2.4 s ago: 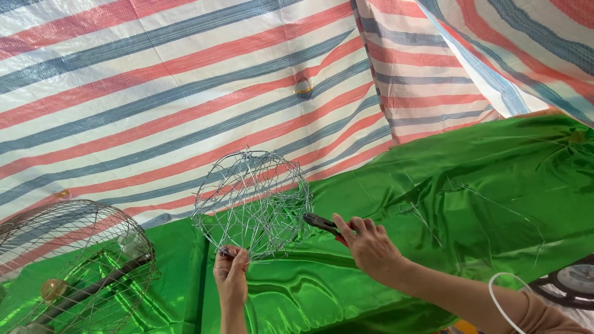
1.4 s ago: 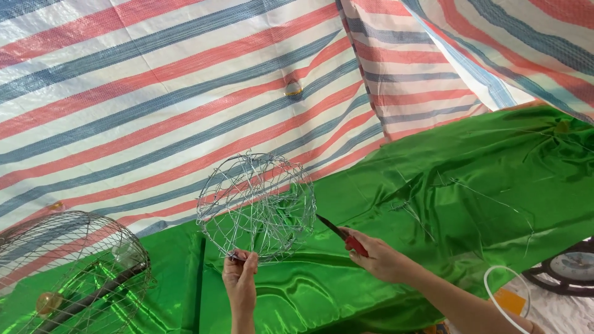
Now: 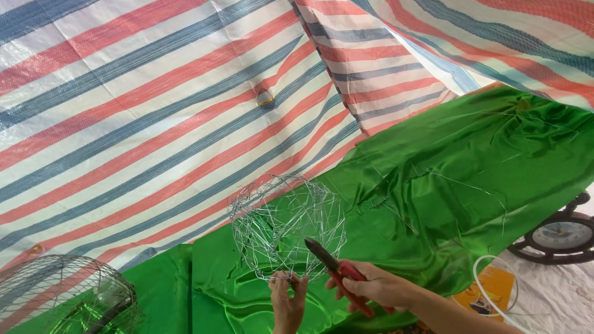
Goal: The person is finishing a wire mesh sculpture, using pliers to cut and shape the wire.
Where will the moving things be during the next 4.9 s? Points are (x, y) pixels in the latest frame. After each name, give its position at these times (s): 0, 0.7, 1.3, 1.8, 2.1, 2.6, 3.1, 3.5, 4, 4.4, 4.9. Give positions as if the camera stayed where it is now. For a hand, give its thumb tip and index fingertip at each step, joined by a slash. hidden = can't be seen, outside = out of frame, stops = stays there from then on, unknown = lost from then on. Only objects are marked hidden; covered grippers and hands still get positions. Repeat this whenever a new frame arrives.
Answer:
silver wire mesh sculpture: (288, 227) (289, 223) (238, 201) (222, 198) (222, 199) (226, 202) (228, 206) (228, 207) (228, 208) (231, 209) (240, 216)
red-handled pliers: (339, 270) (333, 282) (326, 266) (322, 237) (317, 241) (314, 241) (313, 243) (315, 244) (314, 244) (314, 243) (327, 252)
left hand: (306, 280)/(300, 283) (317, 279)/(313, 282) (279, 266)/(286, 260) (255, 270)/(269, 257) (253, 275)/(267, 261) (253, 279)/(267, 263) (252, 284)/(267, 268) (253, 286)/(268, 269) (252, 287)/(268, 270) (251, 288)/(267, 272) (251, 292)/(266, 281)
right hand: (342, 282)/(329, 274) (338, 292)/(324, 286) (334, 273)/(312, 269) (323, 247)/(312, 241) (318, 254)/(308, 247) (317, 257)/(307, 249) (316, 259)/(307, 251) (315, 258)/(305, 246) (316, 259)/(306, 248) (316, 257)/(306, 246) (326, 260)/(328, 263)

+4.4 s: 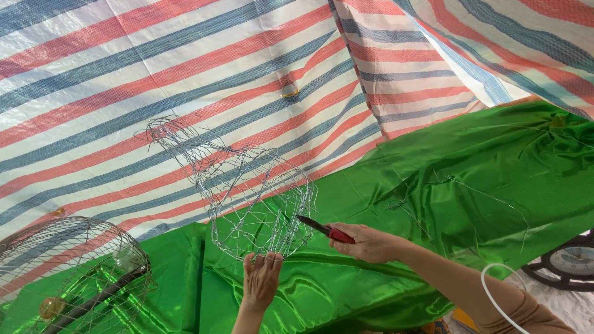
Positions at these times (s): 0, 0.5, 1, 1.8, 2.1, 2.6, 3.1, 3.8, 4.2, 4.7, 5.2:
silver wire mesh sculpture: (251, 193) (258, 201) (276, 213) (280, 217) (287, 227) (286, 235) (288, 232) (287, 233) (282, 236) (266, 232) (265, 223)
red-handled pliers: (331, 233) (342, 243) (352, 263) (347, 298) (355, 270) (349, 248) (353, 239) (347, 243) (338, 251) (309, 245) (328, 230)
left hand: (262, 271)/(279, 257) (261, 275)/(277, 266) (267, 284)/(281, 277) (273, 289)/(283, 284) (272, 300)/(279, 289) (275, 308)/(287, 287) (301, 325)/(295, 309) (273, 274)/(241, 258) (278, 269)/(252, 258) (254, 262)/(248, 265) (230, 232)/(229, 239)
right hand: (333, 246)/(323, 235) (342, 250)/(343, 254) (356, 259)/(344, 272) (360, 296)/(345, 293) (361, 271)/(352, 264) (342, 253)/(341, 245) (341, 239)/(349, 229) (334, 248)/(341, 230) (332, 259)/(333, 236) (323, 260)/(319, 236) (345, 248)/(347, 225)

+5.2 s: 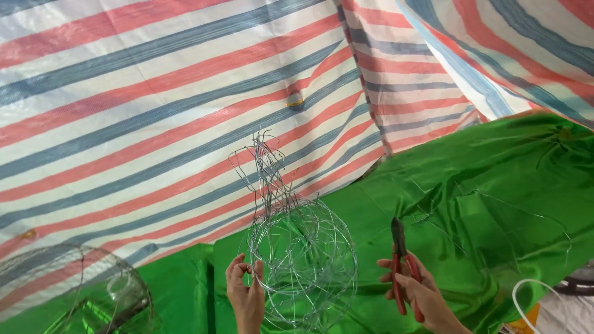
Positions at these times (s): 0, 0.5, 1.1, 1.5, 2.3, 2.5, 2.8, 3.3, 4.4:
silver wire mesh sculpture: (297, 250) (324, 258) (331, 270) (335, 265) (331, 263) (331, 265) (328, 269) (326, 270) (337, 275)
red-handled pliers: (401, 263) (433, 271) (474, 280) (455, 288) (430, 259) (446, 273) stops
left hand: (259, 264)/(257, 272) (288, 259)/(282, 255) (287, 284)/(271, 243) (325, 258)/(276, 229) (300, 257)/(286, 231) (301, 259)/(284, 234) (302, 264)/(277, 235) (297, 272)/(263, 262) (304, 225)/(305, 225)
right hand: (397, 276)/(392, 249) (411, 282)/(402, 258) (406, 291)/(393, 264) (393, 317)/(377, 282) (403, 269)/(401, 253) (388, 262)/(381, 245) (347, 257)/(336, 245) (341, 261)/(340, 260) (333, 260)/(321, 224)

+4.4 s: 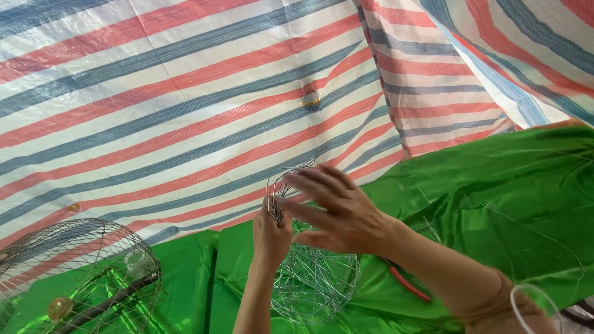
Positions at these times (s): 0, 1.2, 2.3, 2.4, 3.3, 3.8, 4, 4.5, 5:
left hand: (285, 210)/(287, 210) (291, 215)/(277, 194) (308, 244)/(292, 202) (306, 242)/(293, 202) (297, 230)/(292, 222) (298, 228)/(291, 217) (299, 229)/(290, 216) (300, 234)/(298, 224) (300, 232)/(299, 234)
right hand: (292, 238)/(277, 203) (284, 232)/(286, 234) (283, 218)/(297, 226) (285, 217)/(297, 225) (309, 180)/(309, 169) (324, 183)/(338, 159) (324, 209)/(324, 189) (307, 246)/(296, 227) (317, 238)/(310, 231)

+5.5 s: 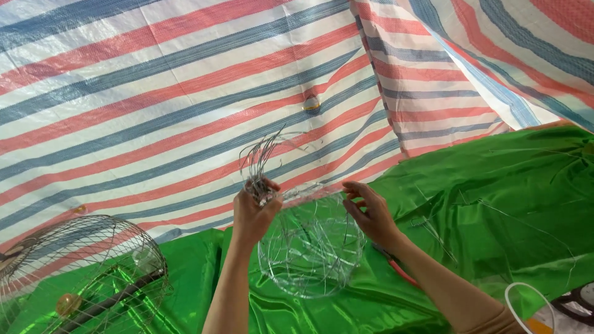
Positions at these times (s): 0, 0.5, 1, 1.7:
silver wire mesh sculpture: (304, 227) (325, 215) (324, 217) (321, 206)
left hand: (280, 199)/(277, 191) (327, 178)/(305, 158) (275, 241)/(268, 236) (293, 240)/(300, 238)
right hand: (344, 202)/(342, 184) (346, 226)/(354, 204) (354, 210)/(357, 196) (369, 196)/(365, 181)

